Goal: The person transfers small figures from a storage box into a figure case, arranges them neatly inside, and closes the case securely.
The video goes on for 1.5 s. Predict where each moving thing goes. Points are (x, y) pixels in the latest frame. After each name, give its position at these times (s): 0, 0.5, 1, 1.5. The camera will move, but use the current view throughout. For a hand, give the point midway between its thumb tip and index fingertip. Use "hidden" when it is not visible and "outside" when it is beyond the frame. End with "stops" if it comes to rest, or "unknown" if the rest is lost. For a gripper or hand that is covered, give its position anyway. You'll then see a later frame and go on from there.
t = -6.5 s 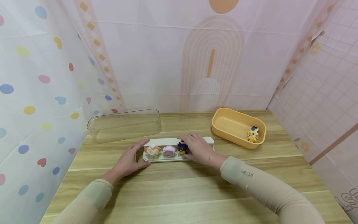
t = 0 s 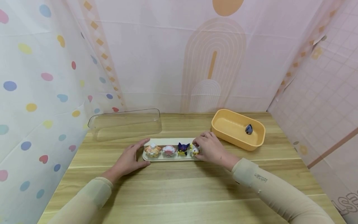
right hand: (186, 150) (186, 149) (185, 148) (232, 120)

